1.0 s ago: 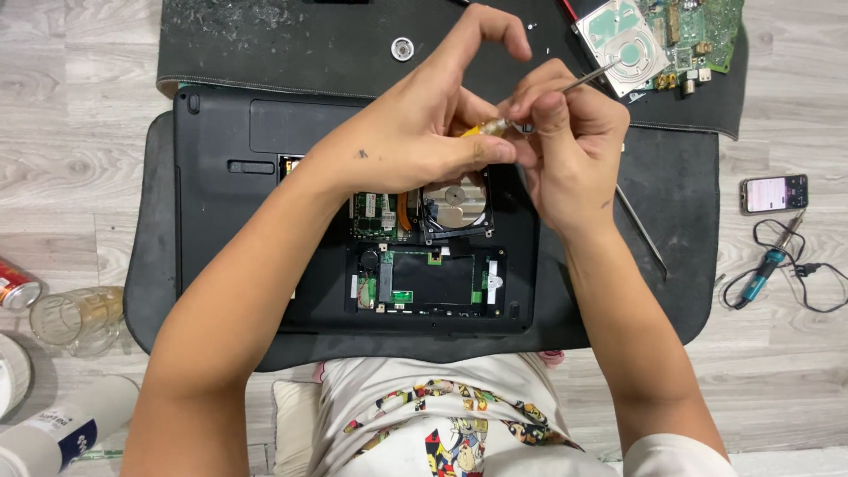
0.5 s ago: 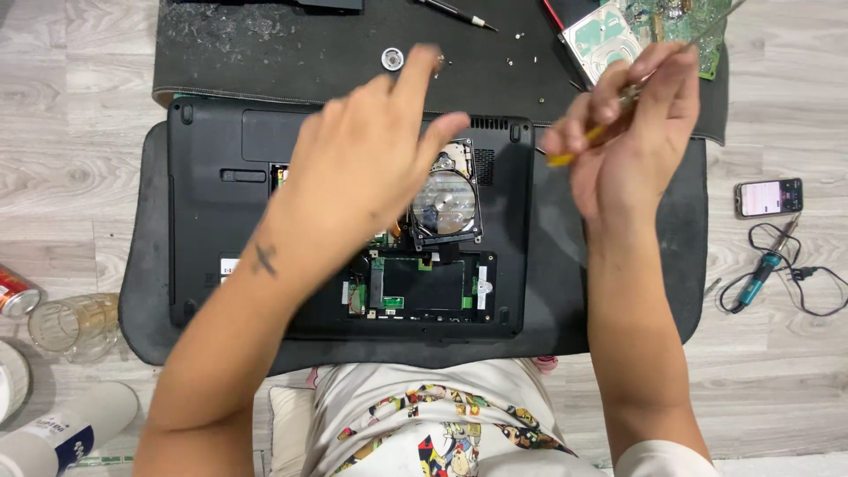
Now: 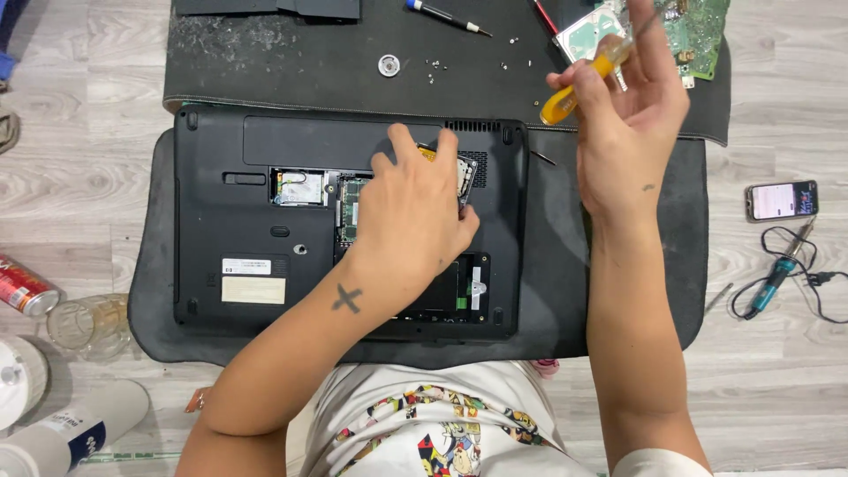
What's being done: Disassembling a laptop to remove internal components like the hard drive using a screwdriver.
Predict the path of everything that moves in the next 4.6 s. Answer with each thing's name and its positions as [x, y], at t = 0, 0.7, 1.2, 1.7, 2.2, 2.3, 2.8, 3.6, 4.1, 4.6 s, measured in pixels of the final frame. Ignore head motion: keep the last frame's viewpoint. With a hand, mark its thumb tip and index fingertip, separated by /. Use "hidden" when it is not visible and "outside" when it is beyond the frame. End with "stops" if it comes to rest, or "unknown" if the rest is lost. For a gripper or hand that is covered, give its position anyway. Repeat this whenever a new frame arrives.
yellow-handled screwdriver: [620, 49] outside [483, 132] [477, 212] [475, 209] [481, 212] [488, 252] [520, 269] [512, 267] [520, 273]
opened hard drive with exposed platter: [443, 186] [446, 189] [305, 112] [330, 143] [335, 143] [337, 142] [361, 171] [387, 203] [363, 201] [388, 217]
left hand: [466, 208]/[440, 146] [465, 209]/[472, 137] [377, 136]/[360, 73] [391, 166]/[377, 111] [397, 173]/[374, 89] [399, 174]/[367, 83] [421, 210]/[366, 148] [441, 245]/[395, 178] [414, 214]/[370, 188] [432, 226]/[387, 202]
right hand: [579, 66]/outside outside [498, 154]/[478, 105] [482, 228]/[462, 193] [483, 229]/[465, 192] [479, 230]/[469, 189] [485, 256]/[442, 235] [485, 248]/[438, 263] [482, 248]/[423, 236] [488, 254]/[430, 249]

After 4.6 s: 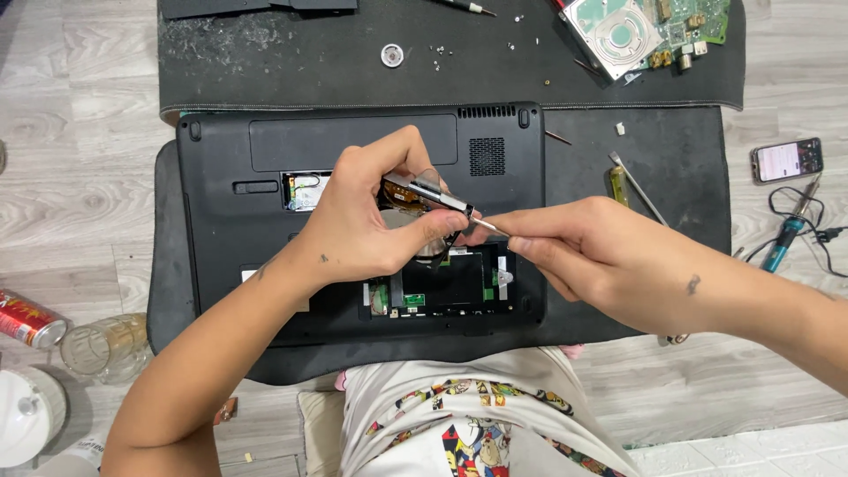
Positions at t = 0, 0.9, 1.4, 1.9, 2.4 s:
yellow-handled screwdriver: [556, 257] [553, 231] [564, 214] [577, 259] [564, 272]
opened hard drive with exposed platter: [424, 212] [422, 202] [420, 207] [426, 213] [400, 215]
left hand: [464, 217]/[416, 196] [467, 198]/[410, 181] [465, 191]/[417, 182] [477, 223]/[421, 203] [453, 228]/[420, 205]
right hand: [522, 241]/[459, 240] [537, 249]/[493, 198] [592, 224]/[493, 185] [592, 273]/[507, 247] [569, 297]/[523, 305]

